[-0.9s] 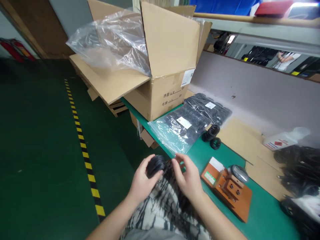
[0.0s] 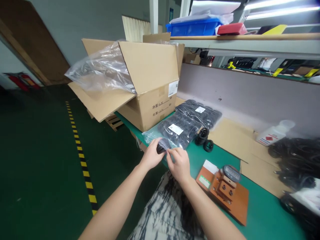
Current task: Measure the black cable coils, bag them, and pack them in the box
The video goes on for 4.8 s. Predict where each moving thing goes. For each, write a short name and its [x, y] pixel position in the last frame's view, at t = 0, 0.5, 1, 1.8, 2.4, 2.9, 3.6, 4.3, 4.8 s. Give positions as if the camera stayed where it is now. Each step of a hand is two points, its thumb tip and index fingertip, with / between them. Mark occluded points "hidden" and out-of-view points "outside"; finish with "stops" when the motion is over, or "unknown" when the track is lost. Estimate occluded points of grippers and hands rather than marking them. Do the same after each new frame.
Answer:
black cable coil bundle: [162, 146] [158, 141] [168, 149] [160, 140] [160, 141] [160, 141] [163, 145] [173, 149] [173, 150]
left hand: [164, 149]/[163, 138] [161, 143]/[157, 133] [170, 152]/[168, 139] [164, 144]/[158, 128] [163, 143]/[157, 128] [163, 142]/[157, 130] [165, 146]/[163, 133] [170, 155]/[175, 143] [168, 153]/[178, 149]
right hand: [169, 153]/[167, 151] [178, 163]/[174, 154] [176, 162]/[173, 164] [163, 171]/[162, 158] [161, 173]/[174, 159] [167, 161]/[167, 157] [170, 155]/[167, 157] [171, 160]/[169, 161] [175, 160]/[172, 162]

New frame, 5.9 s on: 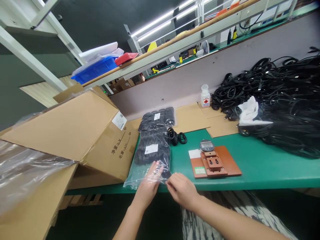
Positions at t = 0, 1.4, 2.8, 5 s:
left hand: [158, 178]/[164, 167] [162, 180]/[163, 166] [156, 181]/[156, 166] [177, 138]/[161, 131]
right hand: [169, 182]/[170, 188] [170, 183]/[172, 191] [169, 183]/[172, 192] [209, 180]/[204, 171]

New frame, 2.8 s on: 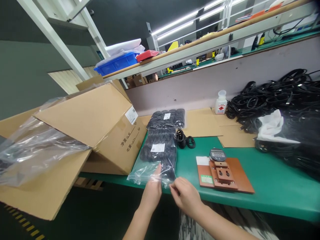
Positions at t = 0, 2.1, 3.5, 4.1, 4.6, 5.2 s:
black cable coil bundle: [180, 136] [180, 141] [190, 224] [193, 228] [193, 230] [174, 211]
left hand: [160, 180]/[161, 164] [188, 141]/[172, 131] [178, 228]/[178, 208] outside/[186, 211] outside/[188, 212] [176, 218]/[167, 204]
right hand: [173, 185]/[175, 194] [215, 190]/[210, 179] [187, 220]/[184, 206] [187, 210]/[187, 206] [187, 211]/[186, 209] [193, 200]/[184, 205]

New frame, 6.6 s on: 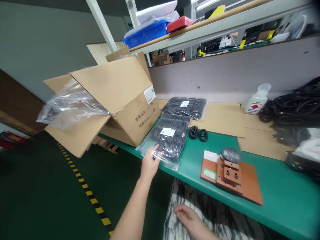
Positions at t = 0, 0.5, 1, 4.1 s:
black cable coil bundle: [198, 134] [198, 134] [198, 134] [191, 170]
left hand: [162, 152]/[159, 145] [159, 160]/[163, 148] [155, 156]/[162, 146] [197, 184]/[193, 183]
right hand: [176, 212]/[175, 214] [177, 212]/[175, 214] [176, 211]/[175, 213] [199, 213]/[193, 207]

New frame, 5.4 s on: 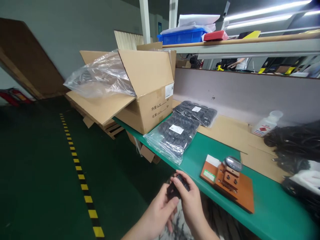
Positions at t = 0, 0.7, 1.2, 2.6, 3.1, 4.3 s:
black cable coil bundle: [177, 187] [168, 173] [173, 174] [174, 175] [169, 176] [150, 142]
left hand: [178, 196]/[177, 187] [166, 178]/[166, 180] [174, 181]/[174, 176] [173, 181]/[173, 165] [171, 179]/[171, 166] [154, 142]/[148, 135]
right hand: [175, 177]/[176, 172] [175, 165]/[171, 158] [173, 162]/[173, 158] [172, 165]/[174, 162] [173, 165]/[172, 161] [176, 161]/[182, 149]

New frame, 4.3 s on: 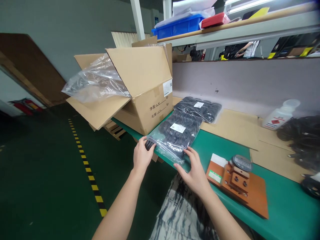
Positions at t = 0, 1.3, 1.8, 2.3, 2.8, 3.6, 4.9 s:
black cable coil bundle: [150, 143] [153, 140] [153, 141] [153, 140] [152, 137] [156, 139] hidden
left hand: [154, 144]/[148, 136] [157, 140]/[153, 134] [155, 144]/[154, 134] [154, 144]/[153, 134] [154, 136]/[152, 131] [152, 141]/[155, 132] [141, 138]/[141, 138]

